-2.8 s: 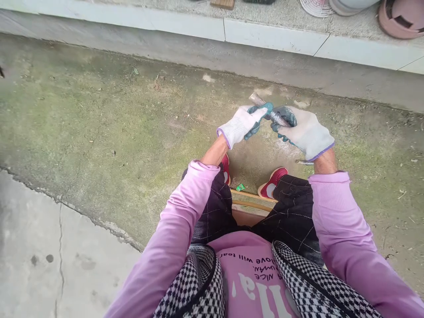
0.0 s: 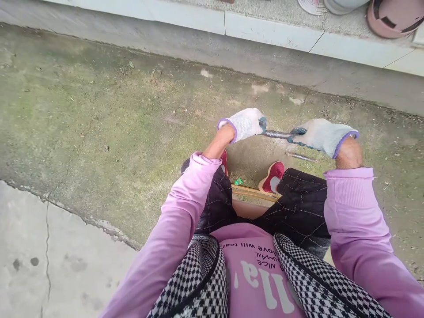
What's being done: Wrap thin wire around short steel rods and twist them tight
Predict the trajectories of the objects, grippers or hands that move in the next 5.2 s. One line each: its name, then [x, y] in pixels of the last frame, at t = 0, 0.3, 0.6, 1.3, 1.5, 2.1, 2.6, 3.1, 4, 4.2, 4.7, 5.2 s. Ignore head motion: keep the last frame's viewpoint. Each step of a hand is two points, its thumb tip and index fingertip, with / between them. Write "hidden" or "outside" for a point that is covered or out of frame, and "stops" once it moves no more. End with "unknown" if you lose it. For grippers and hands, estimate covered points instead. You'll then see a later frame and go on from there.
thick wire-wrapped rod: [281, 135] [285, 113] [288, 110] [282, 119] [285, 107] [281, 128] [278, 128] [268, 52] [262, 163] [259, 173] [263, 152] [268, 146]
left hand: [264, 127]/[258, 128] [261, 117]/[262, 124] [260, 115]/[266, 112] [253, 109]/[258, 108] [266, 109]/[271, 111] [253, 127]/[259, 126] [255, 126]/[257, 130] [227, 41]/[240, 47] [254, 161]/[252, 163] [248, 162]/[245, 160] [248, 162]/[250, 163] [257, 174]/[254, 162]
right hand: [287, 141]/[293, 143] [290, 123]/[298, 128] [295, 120]/[300, 126] [294, 128]/[295, 134] unknown

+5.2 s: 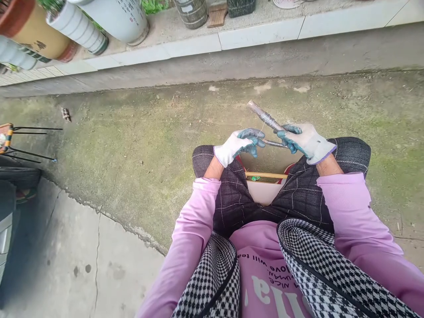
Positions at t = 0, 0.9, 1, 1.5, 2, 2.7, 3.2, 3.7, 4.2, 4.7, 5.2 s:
thick wire-wrapped rod: [272, 123] [271, 122] [270, 123] [270, 125] [269, 125] [268, 126] [272, 124] [267, 131] [267, 161] [273, 130] [269, 161]
left hand: [261, 143]/[260, 138] [258, 124]/[250, 135] [257, 123]/[249, 135] [251, 121]/[247, 133] [251, 115]/[246, 134] [265, 132]/[252, 141] [258, 131]/[252, 137] [264, 140]/[260, 143] [257, 155]/[256, 156] [260, 145]/[264, 145] [251, 143]/[256, 143]
right hand: [270, 134]/[277, 138] [270, 135]/[275, 138] [270, 136]/[274, 139] [271, 138]/[276, 141] [270, 138]/[276, 140] [269, 139]/[276, 140] [268, 135]/[278, 138] [265, 142]/[274, 143] [277, 172]/[283, 168] [270, 139]/[277, 141] [276, 165]/[283, 166]

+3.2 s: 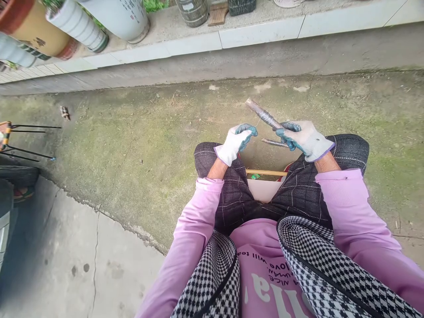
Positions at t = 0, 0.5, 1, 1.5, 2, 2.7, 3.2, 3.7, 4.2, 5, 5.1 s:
thick wire-wrapped rod: [272, 121] [267, 128] [267, 158] [273, 127] [269, 158] [280, 120] [283, 115] [273, 155] [280, 125] [270, 158] [271, 150]
left hand: [258, 129]/[253, 134] [264, 137]/[260, 140] [257, 153]/[256, 153] [260, 142]/[264, 142] [252, 141]/[256, 141] [262, 144]/[265, 145] [260, 148]/[265, 149] [254, 143]/[256, 141] [259, 146]/[265, 144] [254, 139]/[255, 140] [253, 138]/[255, 139]
right hand: [268, 133]/[278, 136] [265, 140]/[274, 141] [276, 168]/[283, 166] [270, 136]/[277, 139] [275, 163]/[283, 163] [274, 141]/[279, 134] [280, 131]/[282, 119] [275, 158]/[281, 155] [279, 134]/[282, 134] [270, 162]/[282, 163] [274, 153]/[285, 156]

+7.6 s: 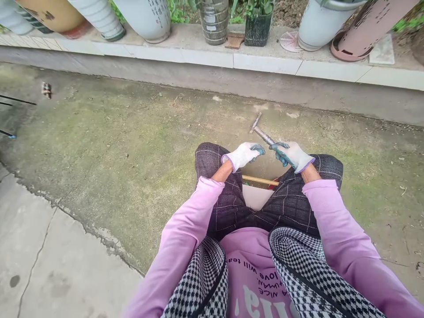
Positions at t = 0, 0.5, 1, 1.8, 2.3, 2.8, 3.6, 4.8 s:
thick wire-wrapped rod: [270, 141] [263, 164] [269, 137] [270, 138] [264, 153] [262, 158] [265, 153] [257, 149]
left hand: [261, 153]/[262, 155] [251, 148]/[254, 148] [256, 149]/[256, 148] [262, 158]/[259, 159] [251, 152]/[254, 152] [249, 157]/[251, 157] [260, 152]/[258, 149] [266, 151]/[255, 149]
right hand: [264, 144]/[271, 151] [262, 172]/[270, 171] [259, 143]/[267, 143] [271, 144]/[269, 144] [265, 157]/[270, 162] [257, 155]/[266, 158] [261, 152]/[268, 160] [258, 156]/[257, 156]

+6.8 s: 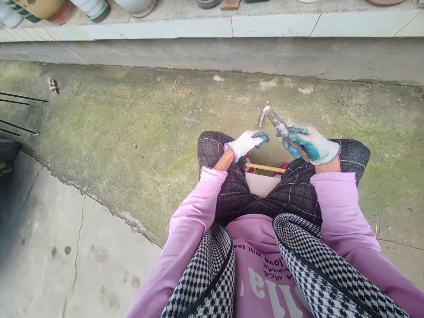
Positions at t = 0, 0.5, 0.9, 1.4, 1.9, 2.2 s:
thick wire-wrapped rod: [284, 130] [273, 145] [275, 136] [280, 123] [284, 127] [291, 120]
left hand: [264, 140]/[267, 143] [260, 144]/[261, 146] [263, 147]/[268, 148] [265, 142]/[267, 143] [267, 138]/[264, 140] [263, 135]/[267, 132]
right hand: [281, 138]/[282, 140] [272, 148]/[278, 152] [277, 140]/[280, 144] [276, 130]/[279, 132] [279, 132]/[283, 134] [285, 122]/[283, 126]

